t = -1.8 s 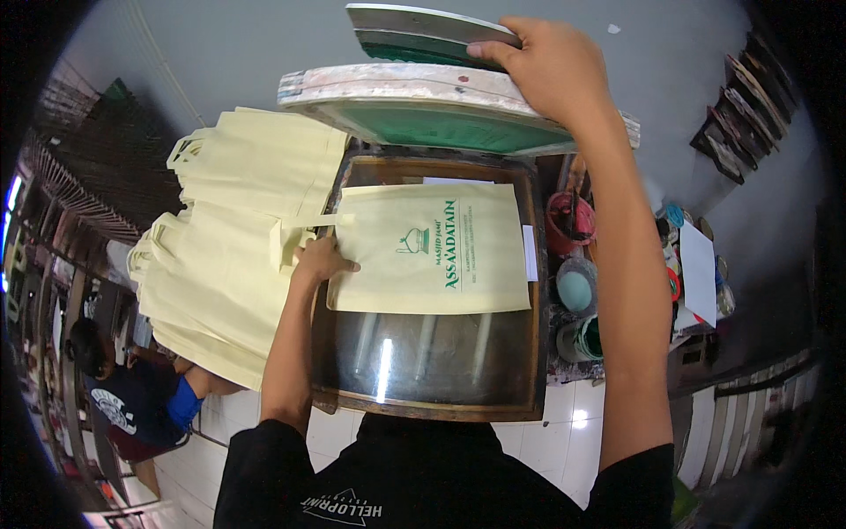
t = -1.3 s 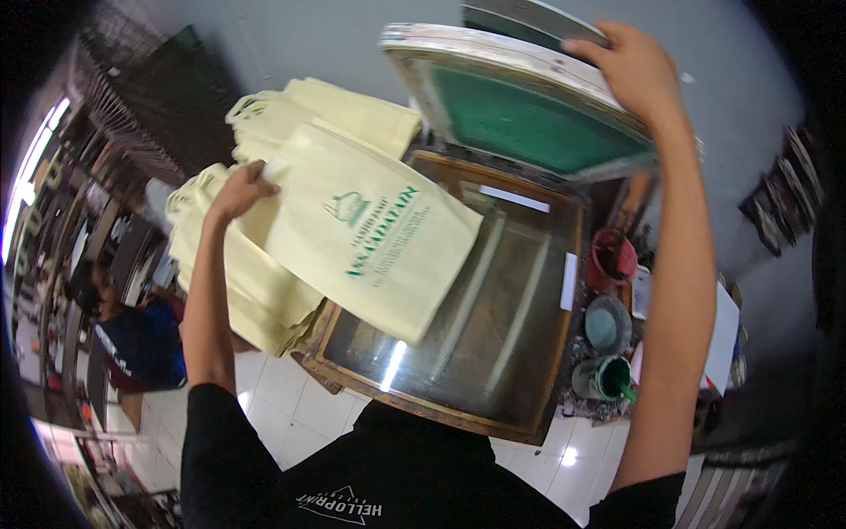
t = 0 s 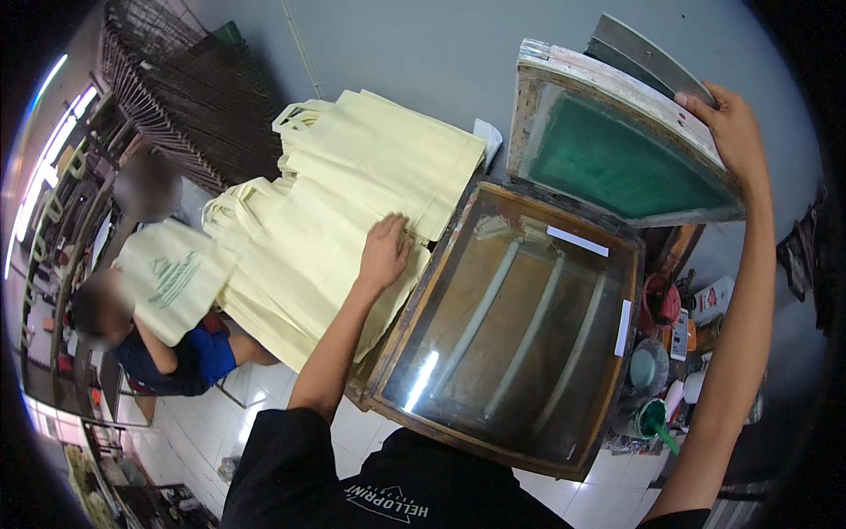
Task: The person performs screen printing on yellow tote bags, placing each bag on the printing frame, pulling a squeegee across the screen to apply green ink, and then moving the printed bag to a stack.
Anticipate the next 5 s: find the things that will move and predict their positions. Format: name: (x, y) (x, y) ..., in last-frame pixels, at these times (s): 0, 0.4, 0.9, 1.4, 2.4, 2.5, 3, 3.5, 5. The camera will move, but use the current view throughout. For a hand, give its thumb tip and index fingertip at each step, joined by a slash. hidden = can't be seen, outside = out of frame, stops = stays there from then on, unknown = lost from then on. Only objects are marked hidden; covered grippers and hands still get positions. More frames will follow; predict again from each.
screen printing frame with green mesh: (619, 152) (626, 156) (625, 154) (619, 153) (597, 151) (593, 149) (590, 143) (582, 140) (549, 301)
metal-handled squeegee: (650, 63) (655, 70) (657, 71) (664, 75) (624, 65) (617, 64) (614, 52) hidden (535, 345)
yellow tote bag: (383, 159) (383, 159) (395, 158) (392, 116) (525, 302) (530, 302) (524, 303) (525, 303) (447, 276)
left hand: (415, 244)/(405, 219) (431, 242)/(432, 219) (429, 225)/(435, 210) (354, 119)/(372, 101) (562, 389)/(576, 365) (575, 390)/(583, 358) (605, 314)/(604, 270) (612, 319)/(608, 267) (504, 395)/(498, 411)
right hand: (682, 97)/(690, 103) (684, 100)/(691, 103) (687, 99)/(696, 102) (689, 98)/(699, 107) (672, 94)/(689, 99) (672, 94)/(686, 94) (676, 94)/(686, 91) (674, 91)/(683, 92) (550, 356)/(563, 357)

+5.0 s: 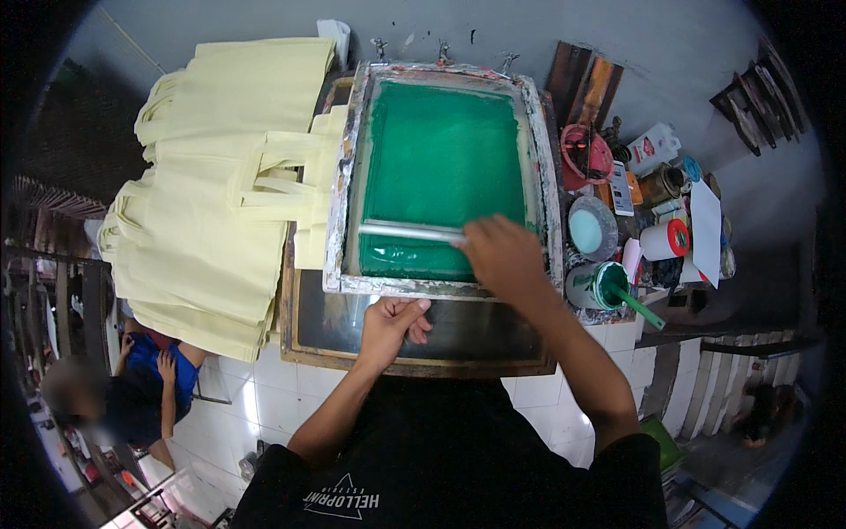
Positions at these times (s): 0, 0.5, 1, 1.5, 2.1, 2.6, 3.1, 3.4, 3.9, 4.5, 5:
screen printing frame with green mesh: (443, 179) (441, 179) (441, 177) (441, 177) (441, 177) (441, 177) (431, 85) (455, 18) (453, 3) outside outside
metal-handled squeegee: (436, 234) (432, 241) (436, 84) (433, 100) (428, 210) (436, 265) outside hidden hidden hidden hidden
yellow tote bag: (321, 192) (321, 192) (321, 192) (321, 192) (321, 192) (321, 192) (321, 192) (425, 188) (214, 198) (109, 329) (109, 329)
left hand: (425, 300)/(426, 320) (424, 308)/(427, 315) (413, 320)/(431, 330) (407, 96)/(403, 83) (397, 213)/(391, 205) (381, 297)/(351, 230) (337, 191)/(298, 155) (334, 205)/(312, 193) (138, 198)/(116, 196) (528, 174)/(500, 125) (535, 174)/(505, 124)
right hand: (459, 241)/(476, 239) (453, 246)/(471, 239) (450, 90)/(468, 82) (439, 111)/(473, 102) (437, 222)/(479, 210) (467, 281)/(471, 267) (541, 26)/(559, 14) outside outside outside outside

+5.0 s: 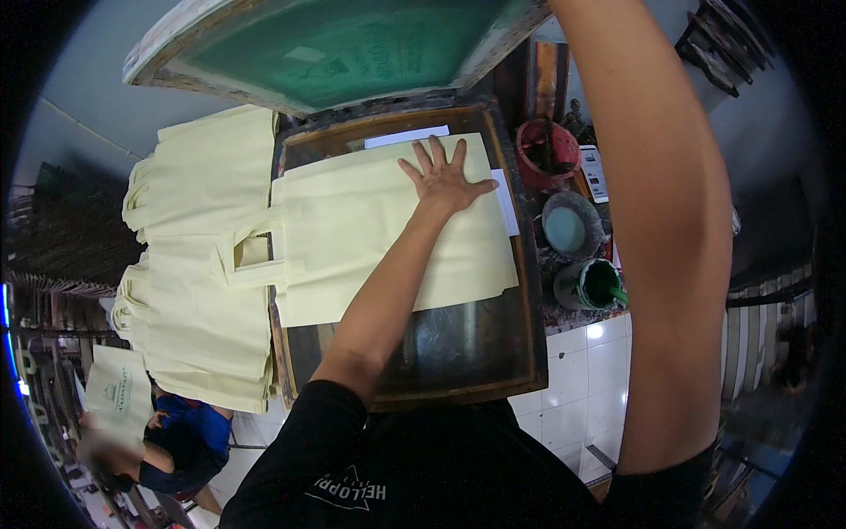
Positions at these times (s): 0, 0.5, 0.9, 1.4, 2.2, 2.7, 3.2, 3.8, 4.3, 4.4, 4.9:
screen printing frame with green mesh: (344, 40) (360, 56) (386, 218) (396, 218) (390, 219) (390, 219) (390, 219) (345, 187) (348, 55) (367, 46) (354, 43)
metal-handled squeegee: hidden hidden (380, 278) (383, 232) (370, 134) (377, 197) (395, 307) (324, 185) hidden hidden hidden
yellow tote bag: (397, 227) (273, 259) (273, 259) (273, 259) (273, 259) (273, 259) (273, 259) (273, 259) (365, 239) (344, 238) (125, 409)
left hand: (496, 188)/(458, 143) (489, 160)/(444, 111) (385, 339)/(398, 339) (401, 344)/(408, 350) (335, 152)/(329, 136) (355, 202)/(346, 196) (361, 318)/(355, 310) (274, 286)/(217, 239) (295, 247)/(279, 247) (264, 224)/(258, 227) (343, 205)/(312, 178)
right hand: outside outside (423, 284)/(438, 275) (407, 234)/(419, 219) (381, 143)/(414, 122) (394, 202)/(430, 184) (421, 311)/(440, 297) (411, 181)/(406, 157) outside outside outside

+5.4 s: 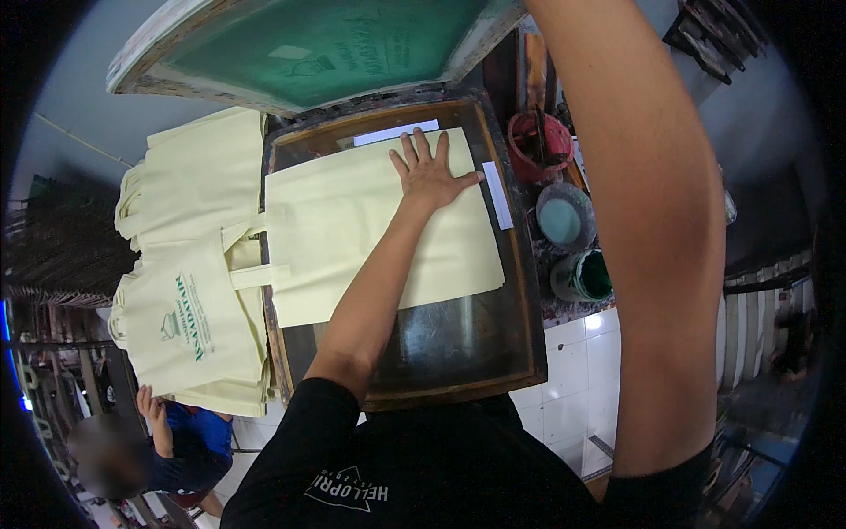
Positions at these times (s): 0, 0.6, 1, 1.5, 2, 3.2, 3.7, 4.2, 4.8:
screen printing frame with green mesh: (324, 42) (325, 43) (322, 42) (370, 202) (389, 210) (386, 216) (386, 216) (386, 216) (331, 137)
metal-handled squeegee: hidden hidden hidden (341, 231) (387, 296) (354, 137) (372, 217) (395, 302) (277, 66)
yellow tote bag: (383, 227) (392, 226) (390, 227) (335, 216) (278, 206) stops
left hand: (483, 179)/(439, 134) (492, 177)/(441, 134) (490, 171)/(437, 128) (358, 321)/(378, 314) (396, 344)/(403, 338) (328, 146)/(319, 131) (342, 227)/(334, 218) (362, 338)/(326, 292) (292, 255)/(258, 230)
right hand: outside outside outside (401, 241)/(408, 226) (429, 300)/(431, 286) (373, 144)/(403, 128) (393, 222)/(424, 206) (418, 307)/(436, 293) (347, 54)/(388, 28)

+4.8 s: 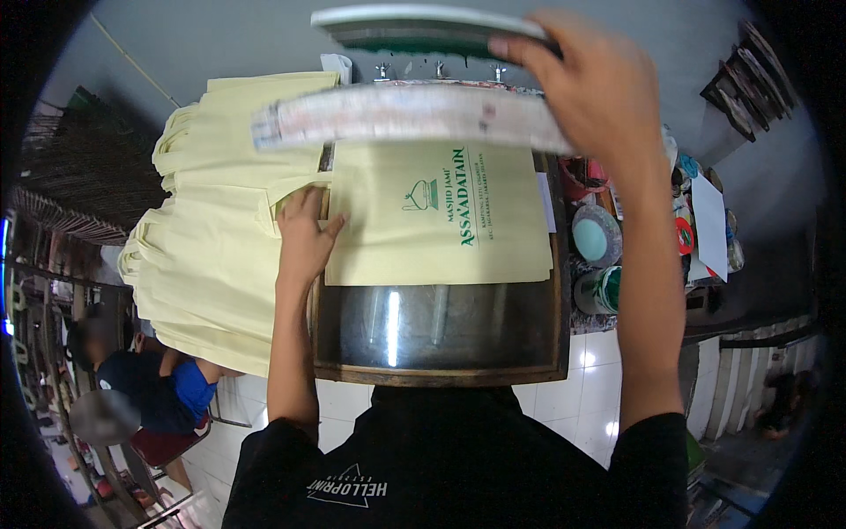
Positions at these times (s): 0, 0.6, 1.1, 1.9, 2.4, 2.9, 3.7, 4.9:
screen printing frame with green mesh: (430, 112) (457, 41) (451, 36) (448, 31) (470, 45) (451, 199) stops
metal-handled squeegee: (434, 32) hidden hidden hidden hidden (452, 245) (436, 109) (436, 248)
yellow tote bag: (436, 214) (433, 200) (205, 309) (205, 309) (205, 309) hidden hidden hidden
yellow tote bag: hidden (542, 233) (542, 233) (456, 206) (340, 203) stops
left hand: (352, 216)/(321, 186) (310, 201)/(305, 201) (336, 171)/(317, 149) (535, 181)/(507, 143) (538, 158)/(505, 121) (434, 314)/(442, 321) (423, 319)/(441, 323) (410, 251)/(404, 244)
right hand: (504, 46)/(527, 37) outside outside outside outside (480, 258)/(500, 246) (455, 119)/(462, 106) (452, 260)/(487, 245)

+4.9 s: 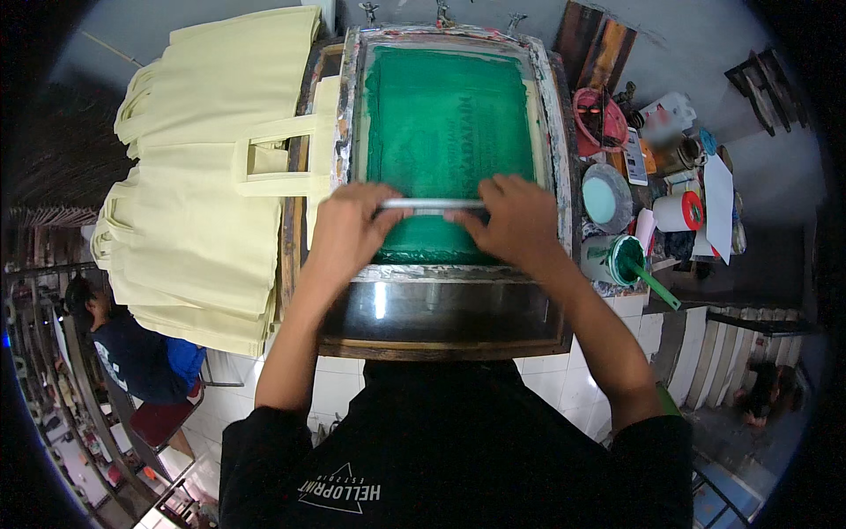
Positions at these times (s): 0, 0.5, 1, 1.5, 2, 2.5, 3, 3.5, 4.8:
screen printing frame with green mesh: (449, 152) (449, 152) (451, 25) outside outside outside outside (454, 109) (449, 153)
metal-handled squeegee: (434, 206) (447, 244) outside hidden hidden hidden hidden (467, 81) (433, 54)
yellow tote bag: (322, 152) (322, 152) (322, 152) (434, 152) (223, 273) (223, 273) (223, 273) (223, 273) hidden
yellow tote bag: hidden hidden hidden (575, 198) (575, 198) (455, 158) (448, 158) (467, 238) (467, 238)
left hand: (403, 211)/(396, 201) (391, 282)/(337, 223) (329, 169)/(300, 144) (297, 151)/(280, 155) (300, 120)/(271, 97) (545, 139)/(513, 89) (550, 137)/(512, 83) (446, 223)/(459, 204) (424, 289)/(442, 284)
right hand: (452, 220)/(492, 203) (488, 256)/(495, 243) outside unknown

